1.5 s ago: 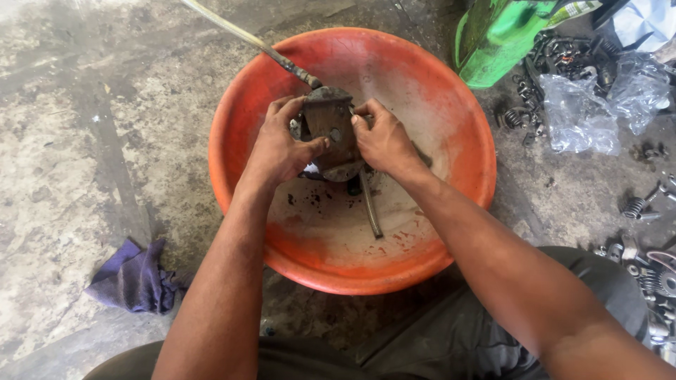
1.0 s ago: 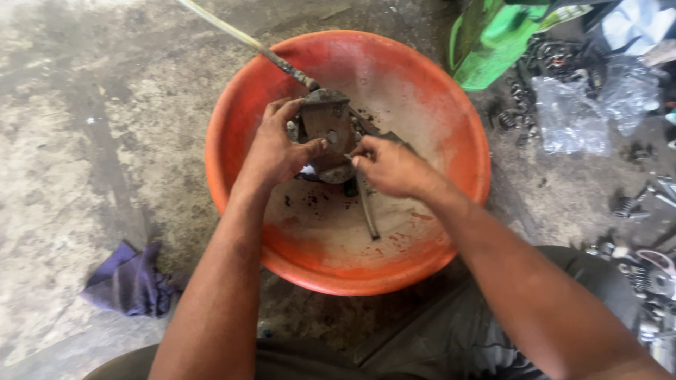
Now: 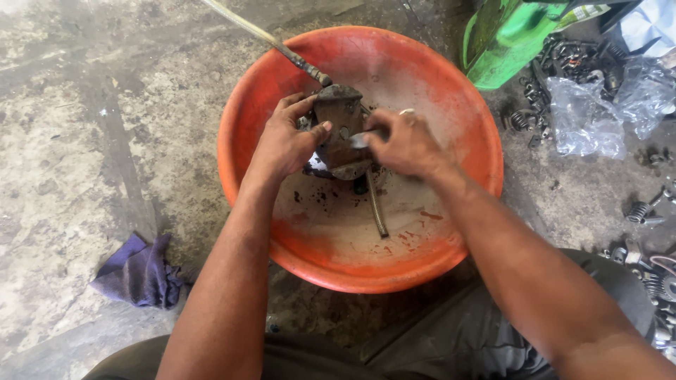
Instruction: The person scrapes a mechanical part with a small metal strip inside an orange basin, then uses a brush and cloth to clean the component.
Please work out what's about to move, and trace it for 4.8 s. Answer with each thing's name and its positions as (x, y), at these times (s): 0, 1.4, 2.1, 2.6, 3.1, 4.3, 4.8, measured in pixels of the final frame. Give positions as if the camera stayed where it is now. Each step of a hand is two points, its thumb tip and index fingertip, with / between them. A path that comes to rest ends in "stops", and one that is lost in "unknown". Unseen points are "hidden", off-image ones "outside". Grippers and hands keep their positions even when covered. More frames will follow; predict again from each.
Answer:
small flat metal strip: (370, 136) (365, 143) (366, 144) (359, 151) (398, 114) (383, 124) (380, 98)
right hand: (358, 137)/(363, 128) (355, 147)/(361, 139) (360, 151)/(364, 143) (354, 155)/(362, 147) (397, 116)/(394, 107) (396, 122)/(375, 104) (380, 98)/(379, 87)

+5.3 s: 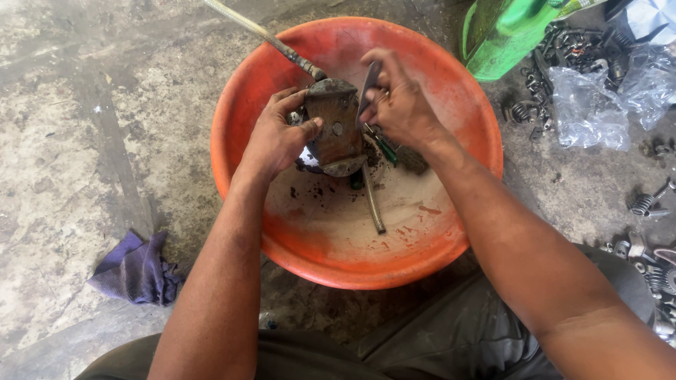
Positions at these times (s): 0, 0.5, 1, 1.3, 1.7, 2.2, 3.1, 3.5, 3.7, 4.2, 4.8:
small flat metal strip: (368, 92) (373, 88) (372, 95) (367, 104) (367, 107) (363, 109) (371, 96) (368, 98) (365, 100) (371, 86) (357, 94)
right hand: (371, 89)/(363, 61) (371, 88)/(373, 69) (373, 89)/(376, 72) (371, 96)/(372, 76) (372, 97)/(373, 78) (371, 99)/(372, 77) (375, 88)/(381, 68) (372, 94)/(380, 74) (368, 98)/(377, 79) (372, 82)/(384, 64) (355, 91)/(362, 70)

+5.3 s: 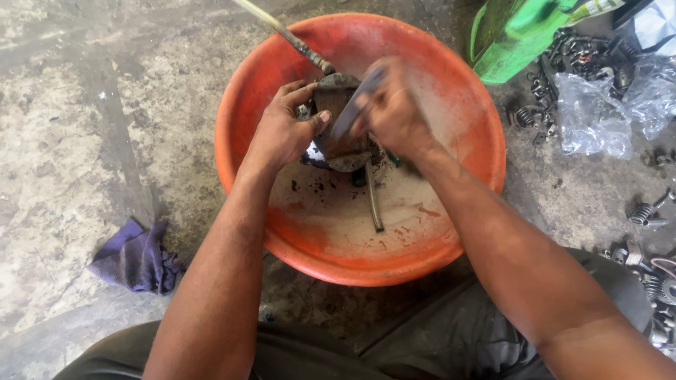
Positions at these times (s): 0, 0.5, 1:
small flat metal strip: (356, 103) (346, 118) (354, 118)
right hand: (363, 91)/(371, 68) (356, 105)/(361, 84) (359, 110)/(363, 88)

